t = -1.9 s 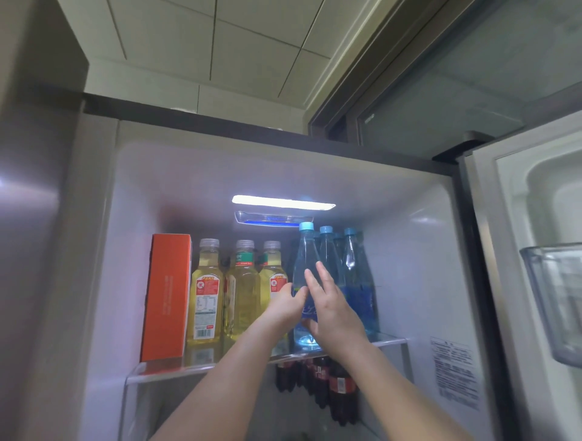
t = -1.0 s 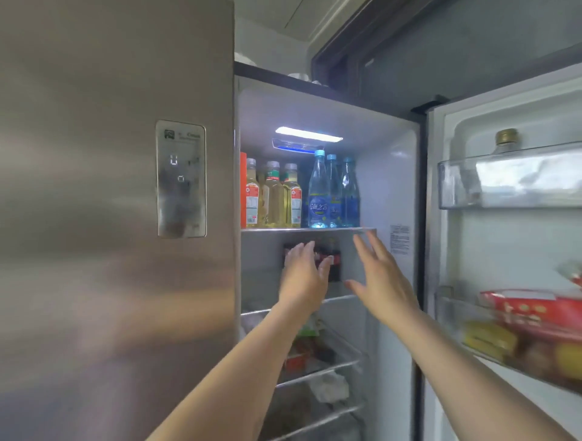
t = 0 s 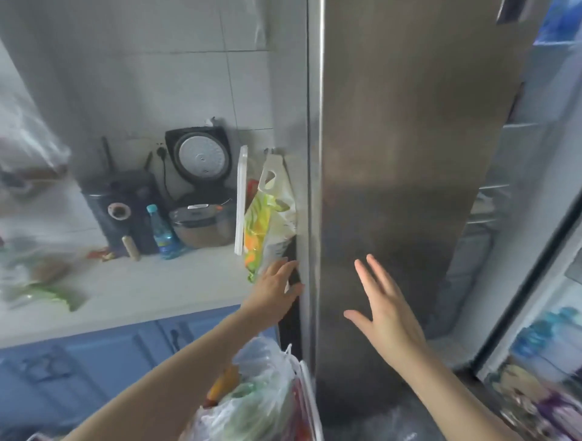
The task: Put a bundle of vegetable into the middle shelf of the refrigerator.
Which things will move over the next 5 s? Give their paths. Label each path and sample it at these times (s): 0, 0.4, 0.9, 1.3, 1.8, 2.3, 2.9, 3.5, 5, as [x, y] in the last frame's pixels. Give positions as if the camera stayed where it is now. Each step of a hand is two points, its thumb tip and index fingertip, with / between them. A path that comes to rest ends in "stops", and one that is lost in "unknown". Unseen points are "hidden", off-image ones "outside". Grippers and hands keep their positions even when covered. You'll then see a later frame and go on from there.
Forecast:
wrapped bundle of green beans: [247, 402] [247, 402] [247, 402] [247, 402] [247, 402] [247, 402] [248, 410] [242, 400] [210, 388]
large translucent plastic bag: [250, 396] [250, 396] [250, 396] [234, 416] [233, 428] [228, 427] stops
left hand: [299, 283]/[294, 259] [201, 347]/[198, 326] [211, 395]/[210, 395] [201, 413]/[186, 421] outside/[164, 422] [231, 440]/[233, 384] [230, 436]/[240, 405] [218, 424]/[227, 370] [177, 429]/[187, 373]
right hand: [347, 309]/[360, 259] [237, 377]/[244, 326] [215, 391]/[224, 342] [221, 396]/[232, 347] outside/[267, 385] [221, 427]/[238, 378] [234, 439]/[247, 376] [231, 427]/[261, 373] [191, 432]/[215, 400]

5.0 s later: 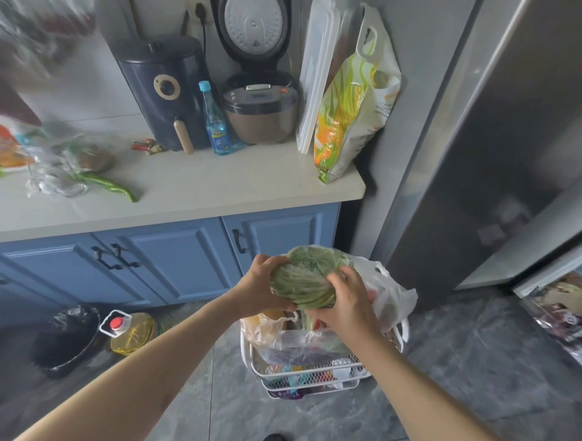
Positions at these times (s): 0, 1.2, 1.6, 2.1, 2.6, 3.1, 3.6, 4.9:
wrapped bundle of green beans: [309, 276] outside outside outside outside outside outside outside
left hand: [293, 309]/[290, 260] outside outside outside outside outside outside outside
right hand: [306, 312]/[326, 286] outside outside outside outside outside outside outside

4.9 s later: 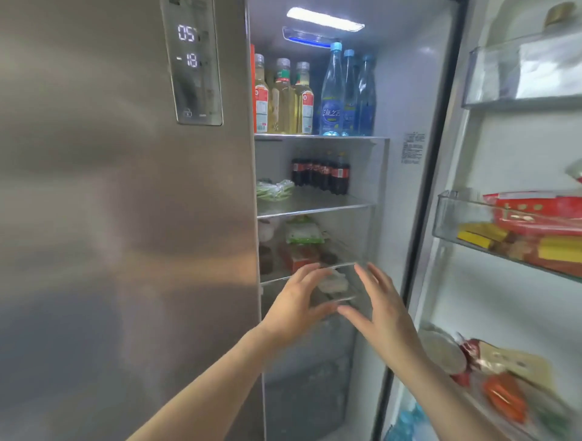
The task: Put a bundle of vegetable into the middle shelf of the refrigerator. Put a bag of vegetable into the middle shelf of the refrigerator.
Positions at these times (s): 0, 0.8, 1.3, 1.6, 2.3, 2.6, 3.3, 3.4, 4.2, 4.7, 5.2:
left hand: [338, 304]/[332, 269] outside outside outside outside outside outside outside outside outside outside
right hand: [338, 308]/[355, 266] outside outside outside outside outside outside outside outside outside outside

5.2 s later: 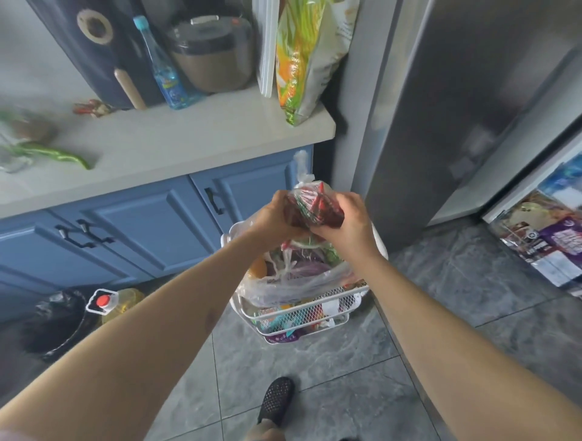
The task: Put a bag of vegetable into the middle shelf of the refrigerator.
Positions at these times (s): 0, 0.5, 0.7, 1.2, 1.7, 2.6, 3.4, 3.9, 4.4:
bag of red chilies and scallions: [314, 207] [470, 110] outside outside outside outside outside outside outside
left hand: [310, 236]/[294, 195] [419, 173]/[427, 100] outside outside outside outside outside outside outside
right hand: [312, 230]/[327, 196] [433, 152]/[470, 111] outside outside outside outside outside outside outside

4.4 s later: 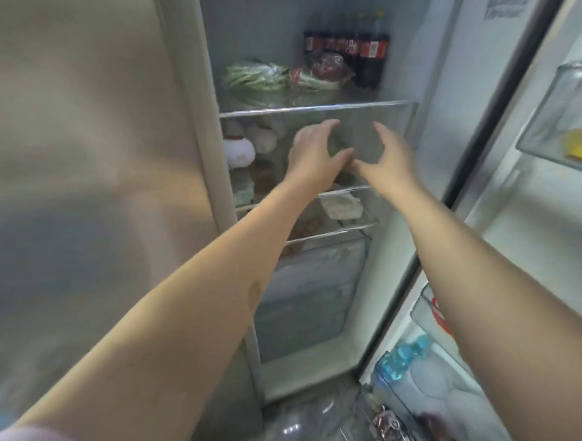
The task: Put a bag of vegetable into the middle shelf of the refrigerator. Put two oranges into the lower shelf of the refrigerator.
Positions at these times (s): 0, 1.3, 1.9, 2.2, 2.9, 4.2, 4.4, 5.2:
left hand: [351, 148]/[334, 120] outside outside outside outside outside outside outside
right hand: [346, 159]/[374, 125] outside outside outside outside outside outside outside

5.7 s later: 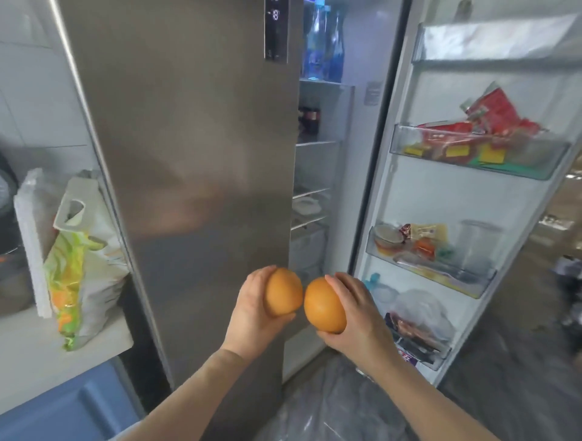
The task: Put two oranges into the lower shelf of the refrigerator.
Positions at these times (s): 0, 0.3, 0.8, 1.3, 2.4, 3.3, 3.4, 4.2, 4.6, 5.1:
orange: [326, 305] [345, 246] [352, 188] [321, 164] [276, 180] [258, 175] [259, 174] [263, 175] stops
orange: [282, 292] [314, 230] [333, 176] [312, 155] [267, 176] stops
left hand: [295, 315]/[277, 267] [321, 249]/[311, 214] [336, 196]/[329, 166] [316, 168]/[300, 147] [270, 185]/[254, 170] [267, 180]/[254, 165] [268, 180]/[254, 166] [268, 183]/[259, 169] stops
right hand: [316, 332]/[326, 275] [337, 266]/[348, 222] [347, 204]/[355, 166] [320, 177]/[321, 148] [277, 188]/[273, 168] [259, 183]/[257, 164] [261, 185]/[257, 163] [265, 187]/[260, 165] [268, 188]/[263, 165] [272, 186]/[266, 166]

